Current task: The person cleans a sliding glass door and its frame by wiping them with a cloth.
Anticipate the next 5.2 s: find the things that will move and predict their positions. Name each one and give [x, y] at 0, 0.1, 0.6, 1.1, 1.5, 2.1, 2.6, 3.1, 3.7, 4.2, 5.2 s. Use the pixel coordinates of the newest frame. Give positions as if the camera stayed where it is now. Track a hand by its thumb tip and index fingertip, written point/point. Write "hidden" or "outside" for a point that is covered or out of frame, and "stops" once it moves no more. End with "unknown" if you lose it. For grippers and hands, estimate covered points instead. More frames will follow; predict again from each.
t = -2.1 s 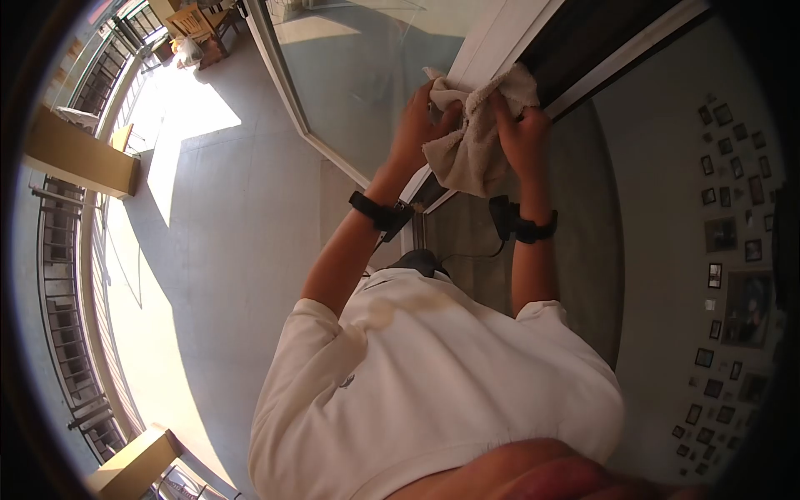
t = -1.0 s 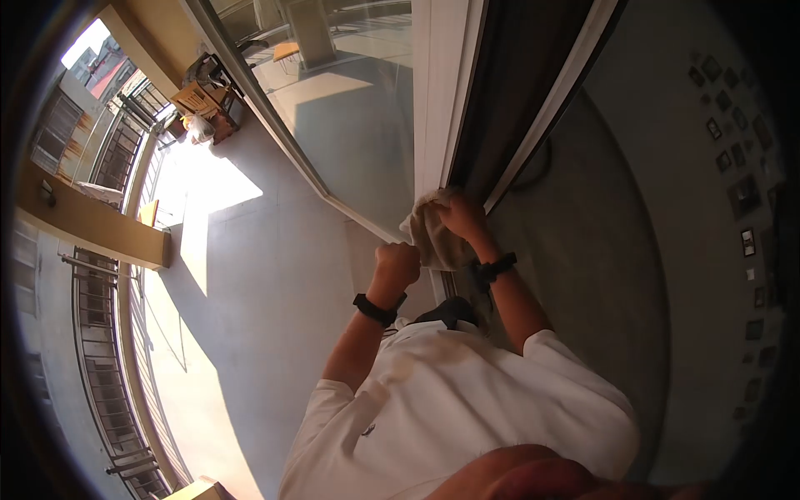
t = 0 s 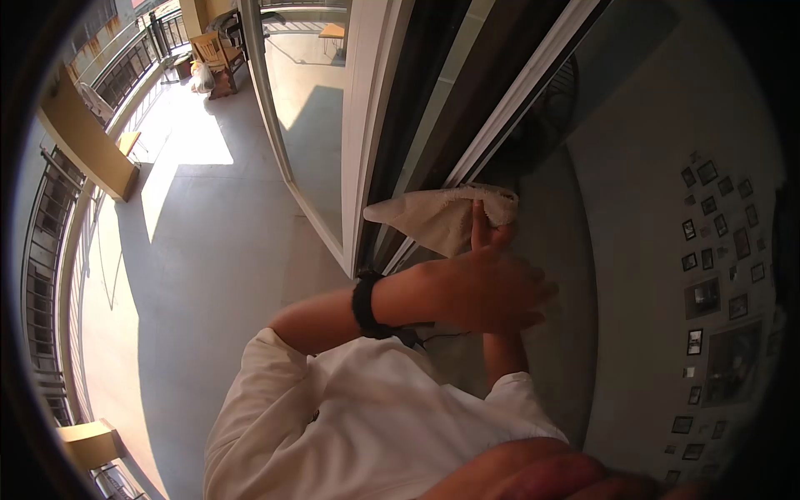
beige cleaning cloth: [440, 215] [465, 195] [442, 200] [495, 156] [473, 183] [481, 178] [503, 160] [458, 193] [470, 180] [451, 187] [450, 180]
left hand: [524, 322]/[531, 302] [518, 281]/[520, 263] [446, 228]/[429, 205] [481, 173]/[470, 153] [466, 194]/[455, 185] [479, 202]/[489, 185] [483, 191]/[495, 177] [448, 219]/[457, 210] [479, 192]/[456, 166] [569, 263]/[563, 248] [656, 421]/[639, 420]
right hand: [473, 206]/[476, 200] [498, 183]/[500, 177] [451, 195]/[453, 187] [498, 164]/[505, 148] [474, 194]/[477, 179] [473, 216]/[467, 204] [517, 220]/[530, 183] [441, 226]/[459, 194] [441, 236]/[467, 192] [444, 221]/[459, 187] [443, 200]/[469, 167]

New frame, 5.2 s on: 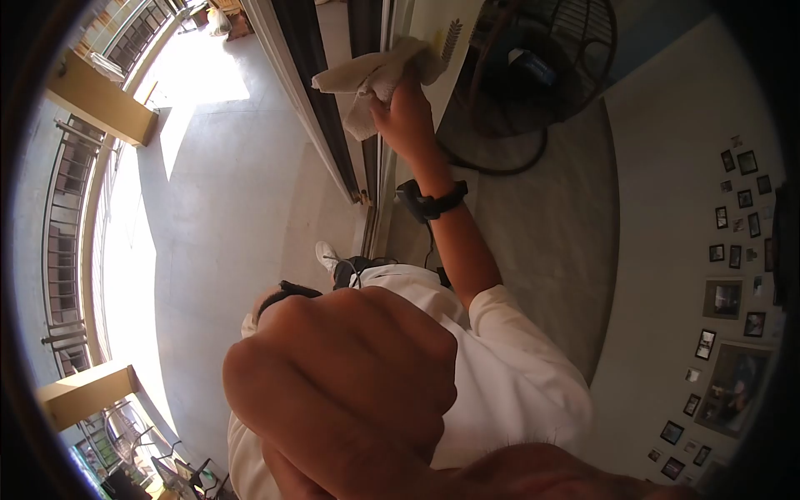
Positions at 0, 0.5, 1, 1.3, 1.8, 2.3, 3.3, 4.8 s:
beige cleaning cloth: [375, 77] [367, 76] [372, 95] [382, 75] [382, 74] [304, 69] [283, 67] [278, 86]
left hand: outside [202, 472]/[147, 427] [136, 378]/[114, 362] [119, 325]/[105, 304] [115, 270]/[109, 250] [101, 241]/[102, 224] [67, 231]/[75, 216] [108, 174]/[118, 168]
right hand: [368, 100]/[400, 62] [367, 88]/[388, 59] [364, 96]/[390, 70] [366, 78]/[391, 57] [361, 74]/[392, 56] [284, 89]/[277, 61] [281, 83]/[275, 54] [288, 108]/[281, 83]

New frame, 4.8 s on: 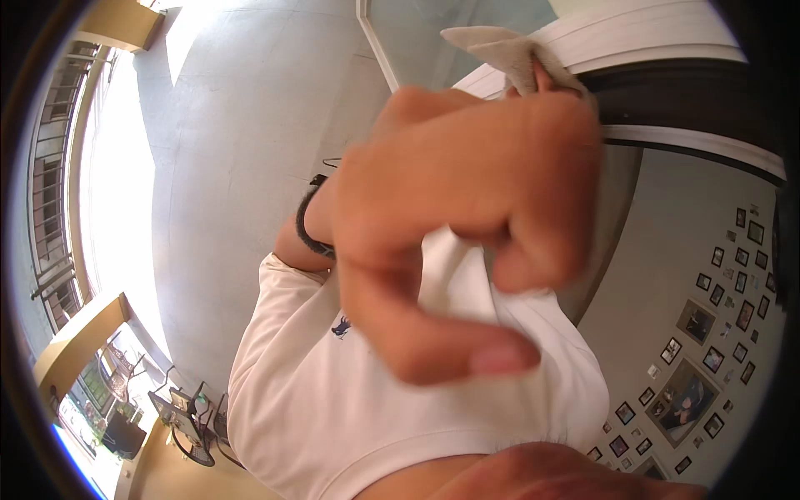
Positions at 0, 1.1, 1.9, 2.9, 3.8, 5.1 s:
beige cleaning cloth: [515, 57] [638, 146] [624, 141] [661, 144] [660, 59] [624, 37]
brown wicker hanging chair: [622, 42] [622, 42] [622, 42] [622, 42] [622, 42] [600, 35]
left hand: [525, 324]/[465, 253] [619, 167]/[633, 136] [595, 135]/[593, 117] [675, 180]/[670, 176] [633, 80]/[633, 71] [606, 25]/[600, 12]
right hand: [516, 90]/[532, 63] [610, 164]/[652, 162] [621, 183]/[659, 168] [664, 132]/[669, 117] [668, 64]/[673, 65] [629, 44]/[627, 43]

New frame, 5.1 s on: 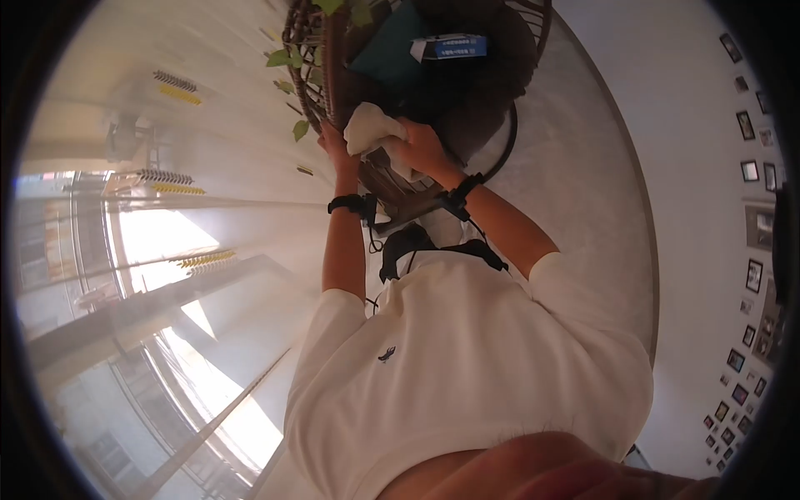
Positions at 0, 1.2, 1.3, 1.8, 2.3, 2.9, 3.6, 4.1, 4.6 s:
beige cleaning cloth: [375, 132] [618, 149] [612, 127] [594, 50] [577, 4] outside outside outside outside
brown wicker hanging chair: [419, 56] [379, 52] [379, 52] [379, 52] [379, 52] [379, 52] outside outside outside
left hand: [358, 125]/[336, 117] [606, 155]/[612, 132] [604, 131]/[609, 111] [587, 47]/[582, 40] [570, 4]/outside outside outside outside outside
right hand: [390, 137]/[392, 127] [626, 153]/[632, 140] [621, 136]/[624, 126] [605, 59]/[606, 53] [597, 15]/[592, 7] outside outside outside outside

